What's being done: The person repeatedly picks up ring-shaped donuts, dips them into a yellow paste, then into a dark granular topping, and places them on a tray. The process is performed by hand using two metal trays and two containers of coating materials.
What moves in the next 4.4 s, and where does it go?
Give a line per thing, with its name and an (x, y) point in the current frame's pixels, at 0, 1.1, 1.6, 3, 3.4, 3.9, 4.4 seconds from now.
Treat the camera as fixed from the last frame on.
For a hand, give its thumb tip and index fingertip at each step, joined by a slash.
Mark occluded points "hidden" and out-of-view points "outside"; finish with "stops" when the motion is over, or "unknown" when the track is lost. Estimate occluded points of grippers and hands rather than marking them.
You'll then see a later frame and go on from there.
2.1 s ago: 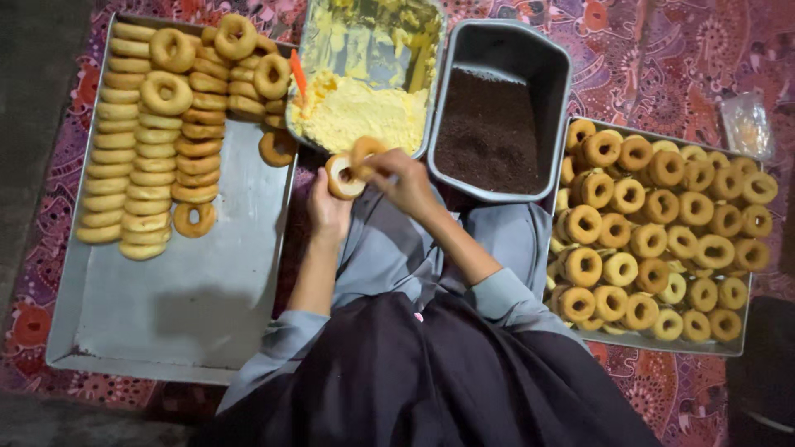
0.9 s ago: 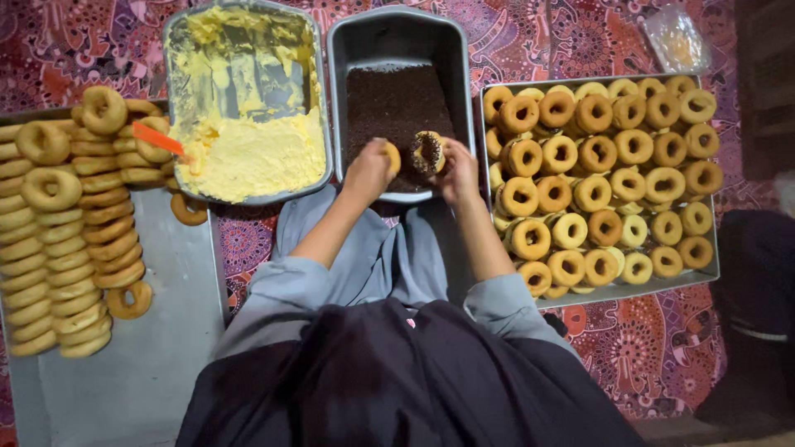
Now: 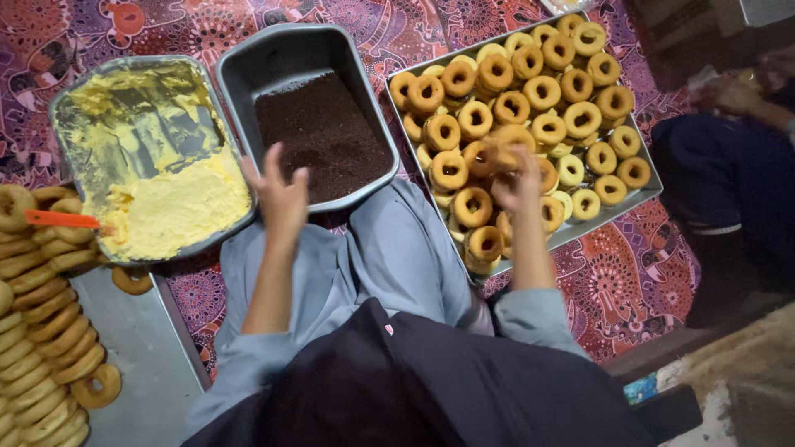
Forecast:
golden ring donut: (512, 144) hidden (533, 218) stops
golden ring donut: (133, 277) (133, 277) (100, 269) (137, 230) (135, 233) (126, 263) (146, 261)
left hand: (303, 174)/(277, 150) (125, 264)/(125, 274) (97, 267)/(102, 278) (145, 281)/(164, 257) (141, 279)/(161, 253) (148, 275)/(169, 247) (168, 266)/(185, 241)
right hand: (517, 149)/(513, 145) (537, 185)/(550, 186) (489, 186)/(498, 175) (170, 241)/(154, 233) (179, 242)/(164, 235) (184, 270)/(162, 262) (203, 249)/(189, 240)

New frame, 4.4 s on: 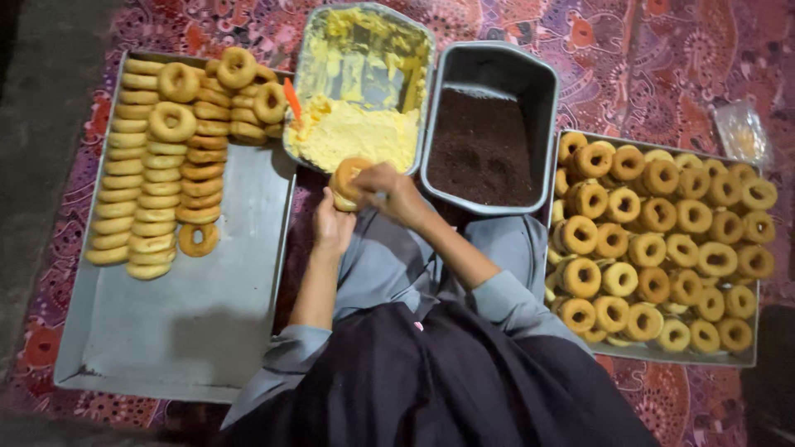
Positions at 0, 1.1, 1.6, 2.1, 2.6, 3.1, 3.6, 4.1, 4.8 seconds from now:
golden ring donut: (353, 176) (506, 165) (751, 304) (739, 344) (728, 333) stops
pale ring donut: (344, 196) (497, 168) (739, 306) hidden hidden hidden hidden hidden hidden
golden-brown ring donut: (197, 237) (197, 237) (197, 237) (197, 237) (194, 233) (298, 231) (345, 210) (326, 189) (364, 151)
golden-brown ring donut: (199, 214) (199, 214) (199, 214) (199, 214) (198, 222) (289, 242) (335, 224) (321, 208) (331, 192)
left hand: (327, 188)/(347, 176) (483, 167)/(494, 166) (367, 174)/(353, 159) (209, 241)/(196, 246) (194, 218)/(176, 224) (283, 233)/(285, 232) (318, 209)/(324, 208) (301, 195)/(326, 189) (309, 195)/(325, 182)
right hand: (371, 190)/(367, 177) (530, 172)/(533, 163) (770, 299)/(762, 290) (745, 298)/(746, 320) (630, 239)/(652, 239) (378, 250)/(373, 221) (349, 226)/(354, 214) (343, 203)/(335, 187) (360, 168)/(354, 159)

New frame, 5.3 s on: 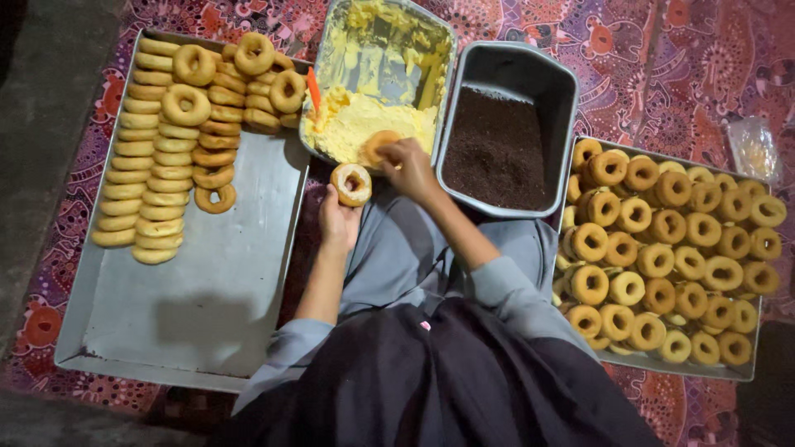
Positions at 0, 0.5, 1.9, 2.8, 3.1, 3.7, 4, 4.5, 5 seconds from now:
golden-brown ring donut: (383, 149) (443, 168) (698, 290) hidden hidden hidden hidden hidden hidden
golden-brown ring donut: (352, 184) (416, 188) (681, 287) hidden hidden hidden hidden hidden hidden
golden-brown ring donut: (215, 196) (215, 196) (215, 196) (203, 206) (221, 189) (359, 219) (357, 159) (360, 152) (376, 147)
golden-brown ring donut: (214, 176) (214, 176) (214, 176) (214, 176) (215, 185) (354, 232) (348, 222) (340, 197) (334, 195)
left hand: (330, 184)/(347, 171) (398, 182)/(415, 174) (464, 175)/(464, 166) (216, 188)/(189, 207) (247, 205)/(220, 187) (337, 218)/(365, 213) (321, 215)/(344, 211) (310, 192)/(333, 181) (303, 192)/(330, 180)
right hand: (380, 163)/(377, 151) (450, 188)/(455, 173) (695, 291)/(684, 281) (717, 320)/(751, 329) (613, 238)/(634, 231) (374, 237)/(367, 214) (364, 188)/(357, 172) (364, 176)/(358, 164) (369, 165)/(365, 152)

